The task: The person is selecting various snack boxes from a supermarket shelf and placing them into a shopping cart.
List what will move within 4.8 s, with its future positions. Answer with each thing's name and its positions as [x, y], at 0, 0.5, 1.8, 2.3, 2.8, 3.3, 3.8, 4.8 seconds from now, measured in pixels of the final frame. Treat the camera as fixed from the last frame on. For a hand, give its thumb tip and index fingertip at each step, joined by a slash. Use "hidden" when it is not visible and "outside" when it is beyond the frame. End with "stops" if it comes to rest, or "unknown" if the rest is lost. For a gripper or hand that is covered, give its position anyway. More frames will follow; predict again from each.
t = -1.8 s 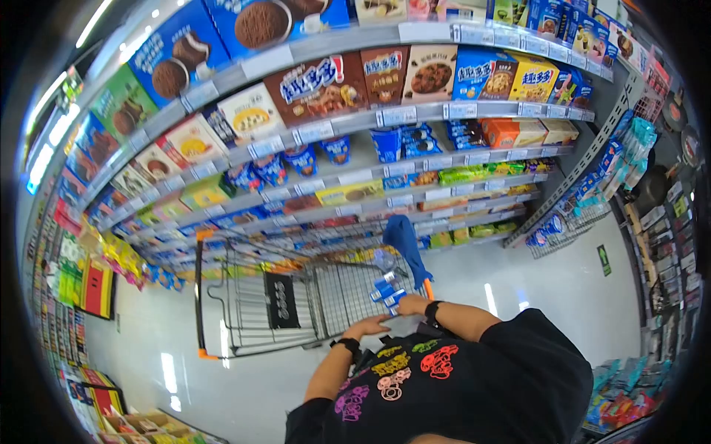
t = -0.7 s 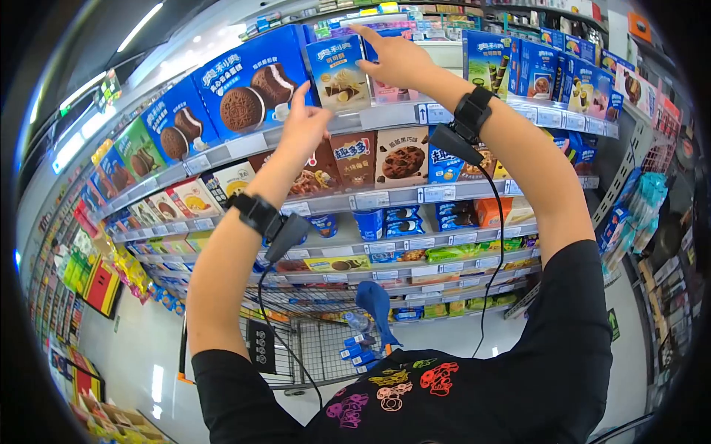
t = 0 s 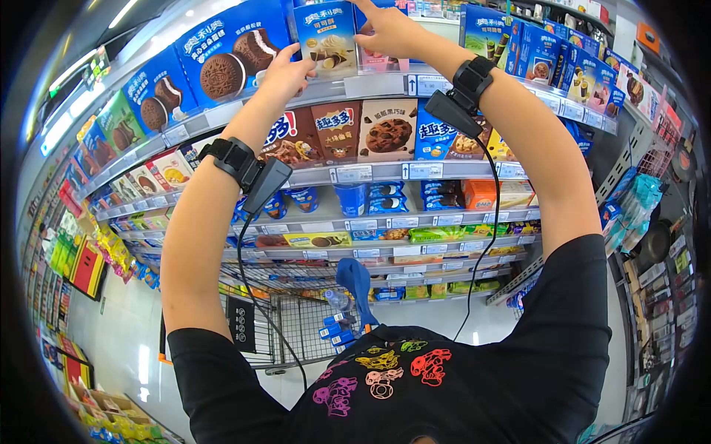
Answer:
blue and cream Oreo wafer box: [327, 41] [323, 34] [331, 328] [330, 335] [342, 335] [352, 337] [353, 342] [348, 325]
left hand: [316, 64]/[300, 46] [320, 59]/[289, 29] [333, 346]/[322, 331] [327, 347]/[323, 334] [345, 322]/[342, 319] [357, 320]/[356, 318] [353, 323]/[352, 325] [348, 326]/[352, 329]
right hand: [358, 34]/outside [345, 19]/outside [337, 333]/[341, 322] [335, 338]/[345, 326] [348, 325]/[344, 331] [354, 321]/[352, 333] [351, 324]/[359, 338] [335, 312]/[346, 321]

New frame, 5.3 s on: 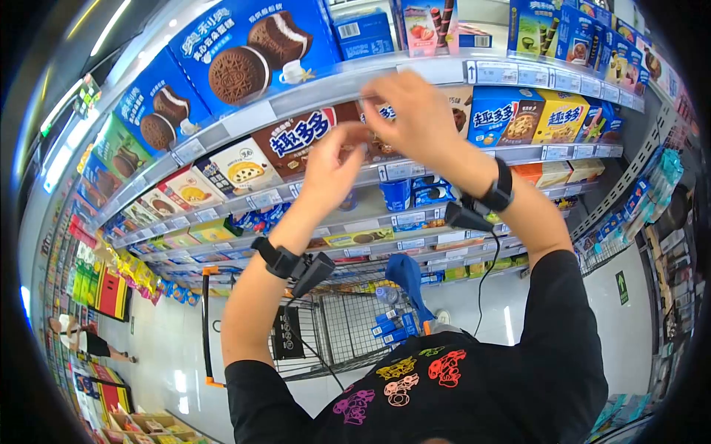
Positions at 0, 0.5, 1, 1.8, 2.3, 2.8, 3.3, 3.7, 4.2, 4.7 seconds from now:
blue and pink Oreo wafer roll box: [429, 22] [429, 22] [429, 22] [429, 8] outside [405, 182] [375, 337] [376, 339] [384, 326] [391, 308]
left hand: [361, 150]/[366, 130] [364, 71]/[364, 56] [367, 80]/[371, 60] [420, 43]/[380, 8] [466, 59]/outside [422, 249]/[393, 190] [375, 345]/[368, 338] [376, 347]/[371, 346] [379, 328]/[378, 324] [389, 310]/[384, 309]
right hand: [371, 108]/[373, 97] [375, 32]/[363, 9] [369, 39]/[360, 22] [442, 12]/outside [480, 17]/outside [420, 209]/[430, 173] [383, 340]/[383, 347] [383, 340]/[383, 347] [391, 319]/[391, 325] [397, 306]/[396, 311]

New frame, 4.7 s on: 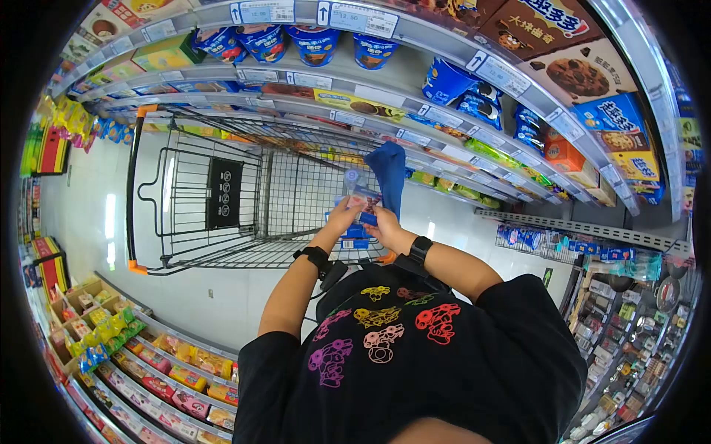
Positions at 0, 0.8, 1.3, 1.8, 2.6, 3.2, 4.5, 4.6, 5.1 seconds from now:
left hand: [360, 205]/[350, 198] [351, 192]/[351, 194] [364, 197]/[341, 194] [365, 219]/[362, 212] [360, 201]/[354, 199] [554, 221]/[563, 216] unknown
right hand: [373, 205]/[368, 210] [367, 194]/[364, 198] [363, 195]/[365, 210] [363, 192]/[367, 212] [386, 167]/[371, 173] [607, 209]/[608, 203] unknown

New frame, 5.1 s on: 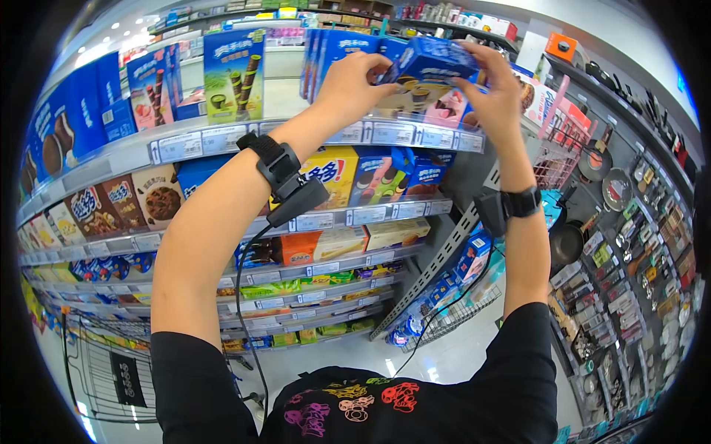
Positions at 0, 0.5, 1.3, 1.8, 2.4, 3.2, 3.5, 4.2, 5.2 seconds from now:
blue and yellow Oreo snack box: [425, 75] [306, 260] [145, 387] [157, 369] [182, 377] [186, 377] [182, 375] [184, 371] [186, 361]
left hand: [396, 91]/[386, 70] [266, 297]/[259, 266] [149, 404]/[142, 394] [160, 382]/[154, 374] [190, 387]/[184, 383] [193, 385]/[188, 384] [189, 383]/[185, 384] [187, 378]/[184, 378] [180, 359]/[184, 363]
right hand: [457, 82]/[464, 46] [310, 282]/[352, 219] [145, 389]/[133, 378] [157, 365]/[148, 357] [178, 368]/[170, 367] [181, 365]/[172, 366] [178, 365]/[169, 365] [182, 364]/[173, 360] [193, 362]/[186, 352]

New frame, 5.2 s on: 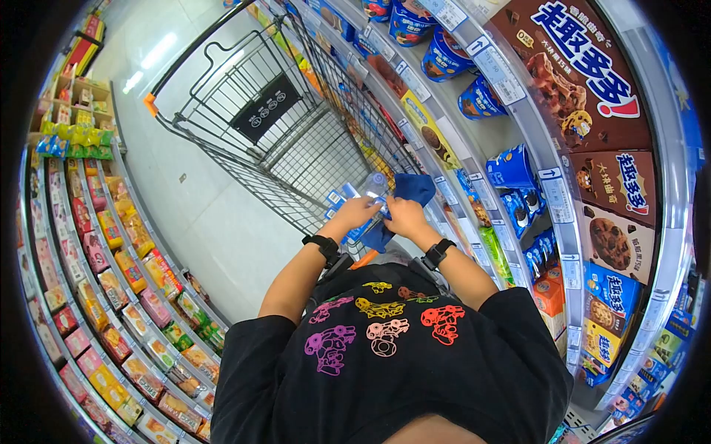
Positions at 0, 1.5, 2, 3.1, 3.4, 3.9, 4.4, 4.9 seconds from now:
blue and yellow Oreo snack box: [379, 206] [364, 209] hidden hidden hidden hidden hidden hidden
blue and brown Oreo snack box: hidden hidden [654, 366] [654, 368] [651, 375] [646, 387] [588, 431] [490, 334]
left hand: [380, 206]/[372, 201] [367, 225]/[365, 216] [514, 273]/[530, 275] unknown
right hand: [387, 222]/[392, 205] [369, 224]/[375, 213] [497, 278]/[509, 267] unknown

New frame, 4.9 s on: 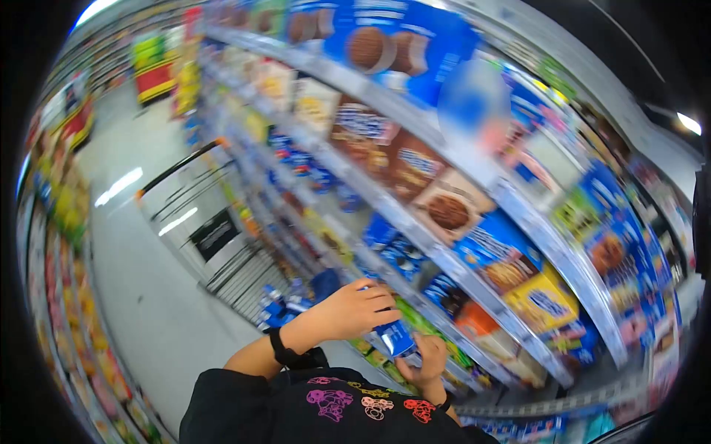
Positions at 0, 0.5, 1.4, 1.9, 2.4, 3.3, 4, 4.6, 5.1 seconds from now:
blue and brown Oreo snack box: [389, 329] [258, 303] [274, 277] [273, 283] [275, 294] [276, 299] hidden hidden hidden
left hand: [375, 320]/[397, 314] [237, 300]/[245, 285] [265, 282]/[262, 259] [274, 288]/[264, 275] [275, 300]/[269, 287] [275, 306]/[272, 303] [514, 350]/[533, 344] [626, 293]/[639, 267] [625, 298]/[635, 263]
right hand: [397, 351]/[414, 337] [262, 318]/[262, 293] [281, 282]/[281, 265] [274, 283]/[275, 269] [282, 292]/[279, 280] [271, 307]/[272, 298] [429, 326]/[432, 309] [634, 330]/[639, 327] [649, 289]/[655, 277]

